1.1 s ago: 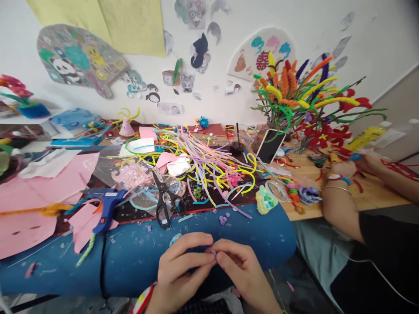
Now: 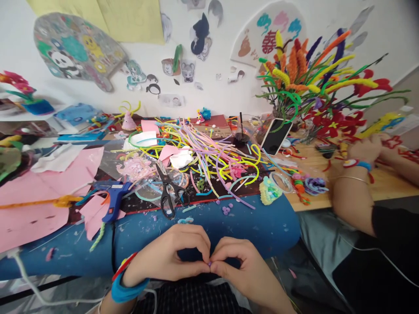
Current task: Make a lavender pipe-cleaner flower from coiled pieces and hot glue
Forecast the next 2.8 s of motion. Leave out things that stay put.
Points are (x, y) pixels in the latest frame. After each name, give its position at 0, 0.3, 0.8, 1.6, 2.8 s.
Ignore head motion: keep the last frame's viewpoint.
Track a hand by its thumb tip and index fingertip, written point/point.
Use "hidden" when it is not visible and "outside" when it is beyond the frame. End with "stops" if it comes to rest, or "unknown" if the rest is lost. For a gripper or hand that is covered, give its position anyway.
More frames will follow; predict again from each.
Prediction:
small lavender pipe-cleaner coil: (210, 263) (208, 264) (209, 265) (209, 252) (206, 242)
left hand: (212, 269)/(212, 272) (206, 267)/(205, 271) (205, 265)/(210, 272) (205, 257)/(211, 259) (198, 250)/(194, 258)
right hand: (207, 265)/(205, 272) (205, 266)/(204, 275) (206, 265)/(205, 274) (208, 250)/(205, 262) (208, 242)/(203, 256)

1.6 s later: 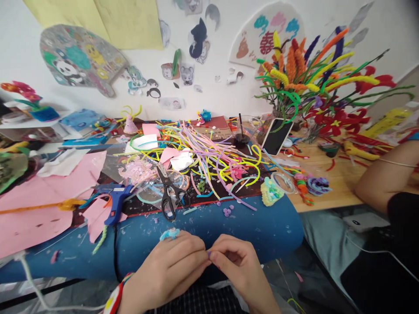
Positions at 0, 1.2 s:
small lavender pipe-cleaner coil: (209, 255) (206, 244)
left hand: (205, 259)/(211, 261) (198, 252)/(193, 261)

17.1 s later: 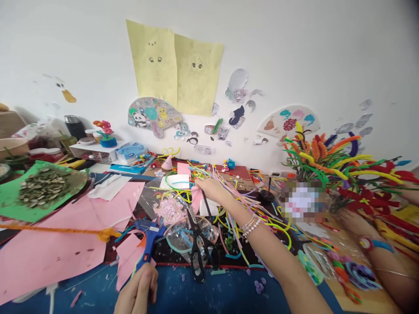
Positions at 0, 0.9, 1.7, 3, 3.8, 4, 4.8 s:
small pink paper scrap: (196, 198) (278, 309) (288, 311) (286, 308) (286, 307) (286, 308) (283, 306)
black pencil: (206, 202) outside (354, 312) outside outside outside outside
left hand: (151, 266)/(152, 292) outside outside outside outside outside outside
right hand: (198, 192)/(197, 186) (294, 306)/outside (293, 284)/(294, 303) (288, 285)/(307, 312) (289, 285)/outside (295, 292)/outside (292, 293)/outside

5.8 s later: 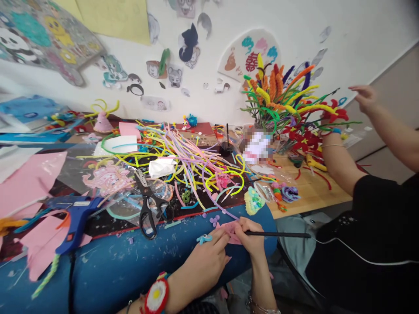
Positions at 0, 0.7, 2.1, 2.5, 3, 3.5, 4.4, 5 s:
left hand: (232, 259)/(227, 252) (231, 260)/(227, 249) (232, 260)/(226, 253) (232, 259)/(227, 252) (232, 259)/(228, 250) (231, 260)/(228, 251) (231, 263)/(227, 252) (238, 272)/(240, 257)
right hand: (239, 222)/(248, 239) (235, 221)/(243, 238) (282, 225)/(249, 213) (279, 227)/(247, 225) (247, 220)/(244, 235) (247, 219)/(245, 236) (265, 222)/(256, 237) (249, 223)/(245, 239)

